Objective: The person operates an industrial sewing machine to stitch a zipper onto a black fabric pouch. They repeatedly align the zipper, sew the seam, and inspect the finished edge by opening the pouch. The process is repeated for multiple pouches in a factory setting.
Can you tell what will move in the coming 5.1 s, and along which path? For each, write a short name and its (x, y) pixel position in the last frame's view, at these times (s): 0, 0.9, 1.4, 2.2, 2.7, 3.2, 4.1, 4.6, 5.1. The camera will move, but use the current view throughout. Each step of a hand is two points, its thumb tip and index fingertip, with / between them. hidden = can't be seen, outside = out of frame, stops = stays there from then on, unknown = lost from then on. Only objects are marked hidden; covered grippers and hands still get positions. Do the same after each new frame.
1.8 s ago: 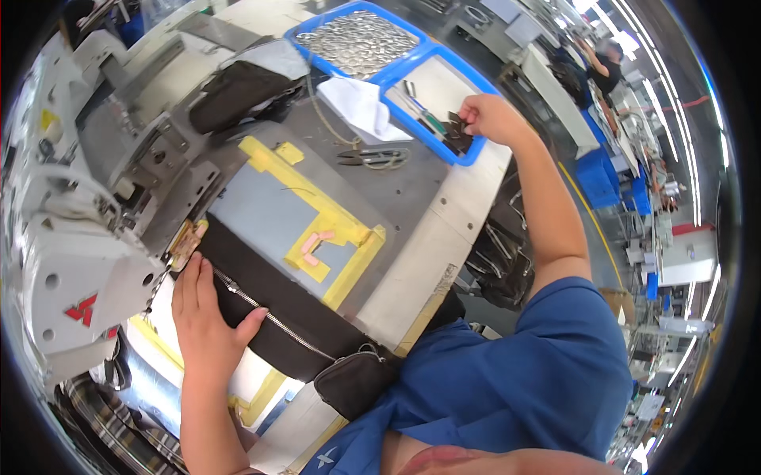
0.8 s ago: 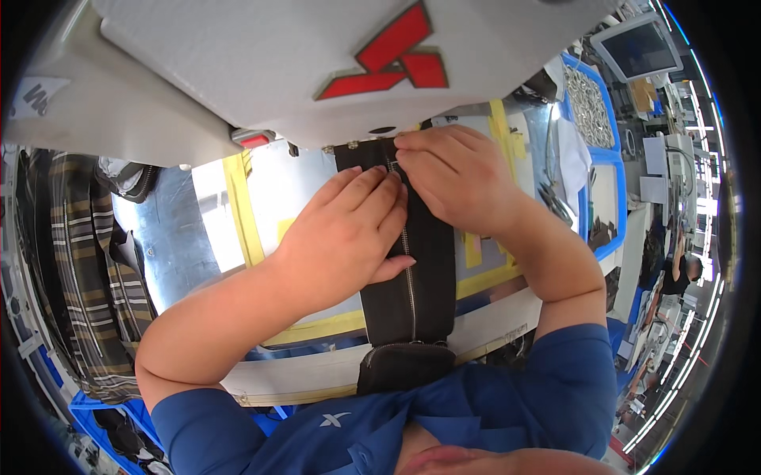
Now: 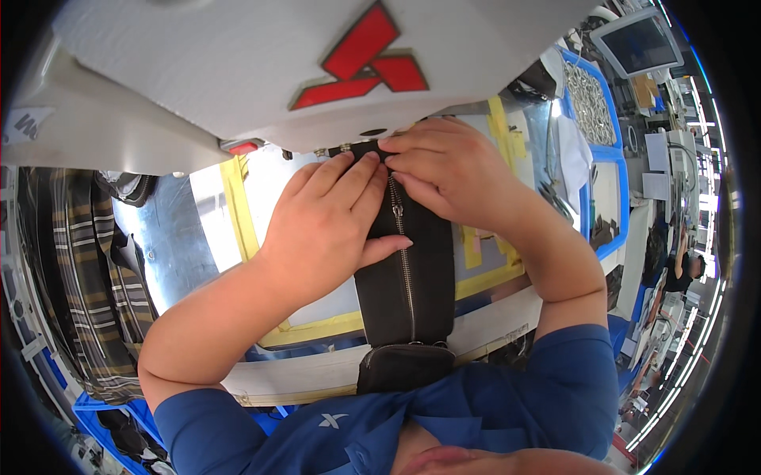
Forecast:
long black zippered bag panel: (404, 264) (404, 269) (381, 272) (373, 265) (376, 272) (393, 268) (407, 268) stops
small black fabric tab: (383, 154) (386, 154) (357, 152) hidden hidden hidden hidden (385, 152) hidden
silver metal D-ring: hidden hidden hidden hidden hidden hidden (436, 153) (385, 162) (391, 154)
left hand: (394, 240)/(379, 171) (390, 245)/(377, 169) (382, 236)/(351, 167) (379, 243)/(343, 174) (367, 239)/(342, 169) (375, 235)/(367, 164) (386, 252)/(390, 185) (387, 248)/(387, 175) (389, 247)/(385, 175)
right hand: (406, 179)/(397, 161) (408, 176)/(399, 163) (387, 174)/(384, 164) (387, 181)/(377, 167) (383, 185)/(373, 171) (556, 83)/(550, 77) (455, 147)/(434, 134) (405, 168)/(395, 157) (399, 149)/(403, 139)

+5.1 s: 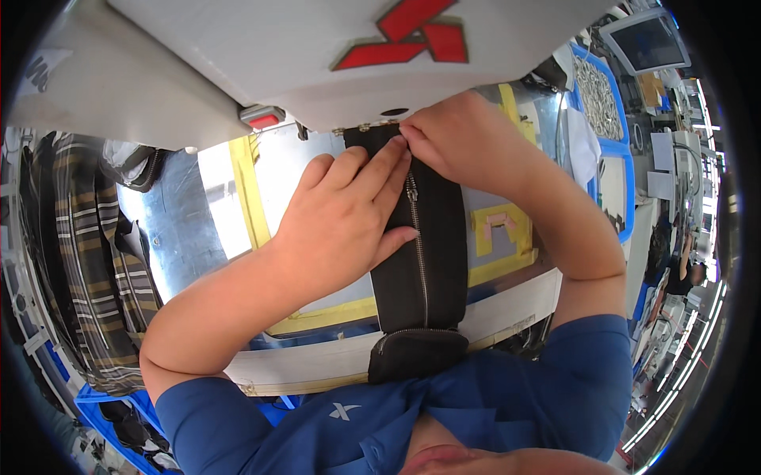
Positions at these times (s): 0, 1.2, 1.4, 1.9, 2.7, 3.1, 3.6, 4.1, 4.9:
long black zippered bag panel: (420, 252) (418, 249) (418, 250) (390, 253) (385, 256) stops
left hand: (401, 234)/(398, 160) (392, 225)/(396, 156) (390, 215)/(387, 153) (372, 196)/(359, 146) (366, 200)/(352, 145) (386, 225)/(358, 142) (392, 247)/(355, 137) (390, 248)/(346, 133) (391, 248)/(348, 132)
right hand: (411, 135)/(415, 125) (430, 163)/(412, 133) (425, 156)/(412, 134) (394, 150)/(382, 132) (390, 167)/(379, 136) (384, 203)/(381, 135) (381, 201)/(385, 135) (378, 194)/(383, 129) (379, 193)/(384, 129)

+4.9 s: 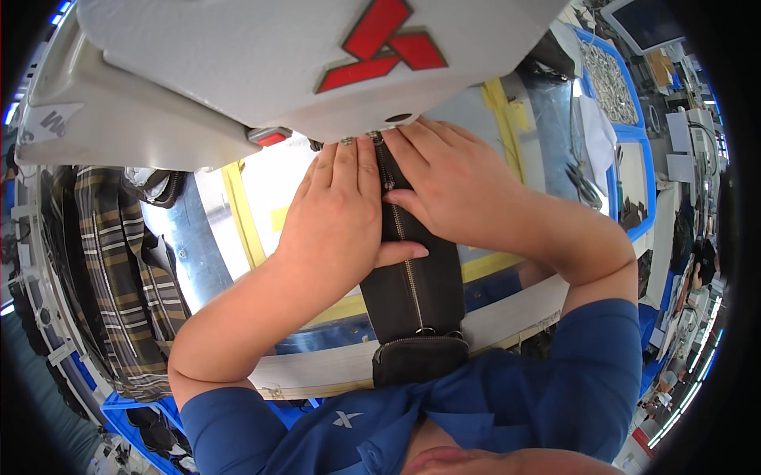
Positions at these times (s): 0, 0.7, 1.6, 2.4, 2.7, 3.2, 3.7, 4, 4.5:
long black zippered bag panel: (407, 261) (405, 261) (403, 260) (418, 311) stops
small black zip pouch with grey backing: (547, 57) (547, 57) (522, 29) (380, 314) (426, 308) (435, 281) (438, 287) (440, 285) (436, 265)
left hand: (411, 250)/(360, 139) (403, 247)/(356, 142) (388, 262)/(365, 179) (349, 200)/(346, 146) (372, 245)/(371, 186) (360, 216)/(343, 183) (358, 217)/(349, 207) (364, 225)/(358, 213) (354, 266)/(356, 273)
right hand: (395, 197)/(395, 133) (395, 197)/(390, 133) (509, 45)/(505, 39) (408, 273)/(376, 245) (414, 236)/(397, 220) (406, 210)/(406, 192) (406, 216)/(409, 203) (404, 215)/(403, 206) (438, 264)/(436, 260)

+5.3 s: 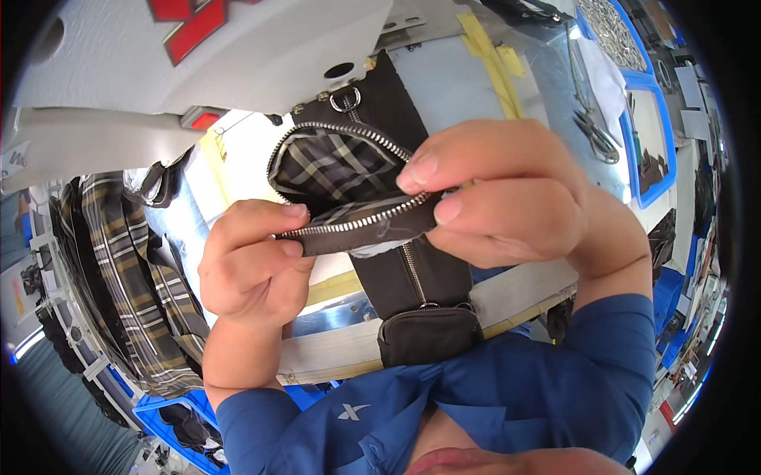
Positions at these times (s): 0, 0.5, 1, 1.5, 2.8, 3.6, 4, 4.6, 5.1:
small black zip pouch with grey backing: (354, 196) (365, 217) (343, 163) (355, 212) (383, 255) (386, 267) (380, 199) (371, 165) (352, 157)
left hand: (319, 241)/(286, 248) (286, 236)/(245, 231) (297, 202)/(259, 205) (345, 264)/(300, 263) (356, 227)/(350, 217) (358, 217)/(361, 208) (323, 140)/(316, 143) (308, 119)/(297, 99) (305, 103)/(294, 89)
right hand: (425, 207)/(445, 203) (405, 242)/(379, 210) (415, 256)/(373, 260) (417, 238)/(405, 239) (391, 216)/(378, 201) (388, 202)/(393, 196) (367, 114)/(374, 115) (363, 81)/(374, 81) (355, 78)/(369, 74)

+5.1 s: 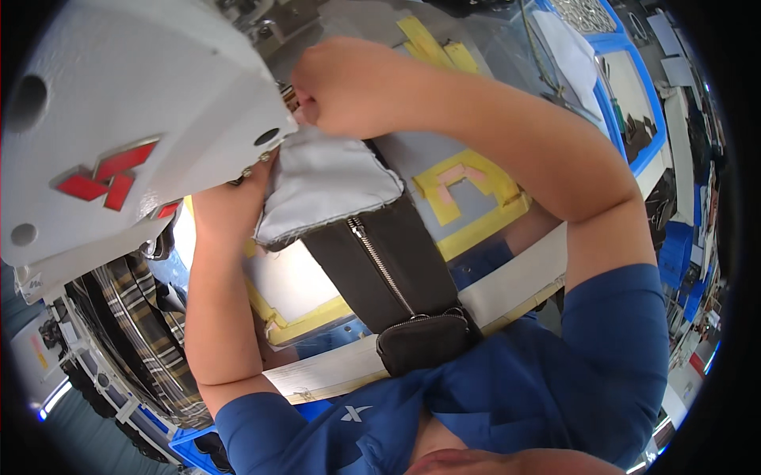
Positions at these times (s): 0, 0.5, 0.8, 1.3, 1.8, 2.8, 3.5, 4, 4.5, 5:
long black zippered bag panel: (373, 255) (373, 255) (373, 255) (373, 255) (373, 255) (373, 255) (384, 262) (375, 269) (379, 270) (413, 262)
small black zip pouch with grey backing: (323, 188) (323, 181) (330, 173) (341, 165) (343, 166) (352, 168) (344, 164) (325, 170) (326, 170) (371, 114)
left hand: (270, 143)/(258, 132) (266, 143)/(255, 130) (271, 141)/(256, 127) (273, 153)/(266, 133) (276, 154)/(264, 137) (313, 243)/(261, 200) (336, 236)/(341, 198) (322, 246)/(325, 223) (327, 252)/(339, 213) (381, 219)/(394, 198)
right hand: (310, 111)/(324, 103) (329, 114)/(320, 109) (324, 112)/(321, 106) (323, 102)/(335, 99) (329, 105)/(347, 99) (333, 103)/(347, 96) (340, 103)/(321, 93) (328, 118)/(317, 97) (330, 116)/(313, 99) (386, 56)/(386, 42)

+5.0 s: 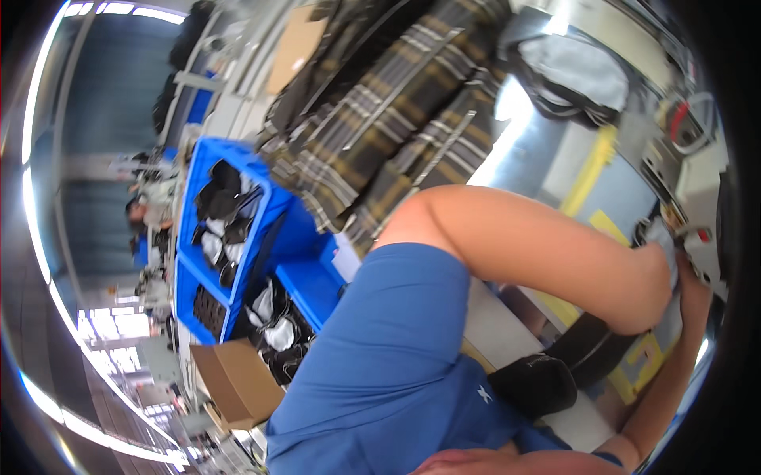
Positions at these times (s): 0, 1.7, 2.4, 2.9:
long black zippered bag panel: (591, 347) (603, 372) hidden outside
small black zip pouch with grey backing: (660, 267) (687, 361) hidden hidden
left hand: (621, 314)/(628, 313) (660, 346)/(686, 324) (644, 263)/(656, 250) (640, 257)/(649, 246)
right hand: (685, 257)/(688, 249) (679, 358)/(695, 342) unknown

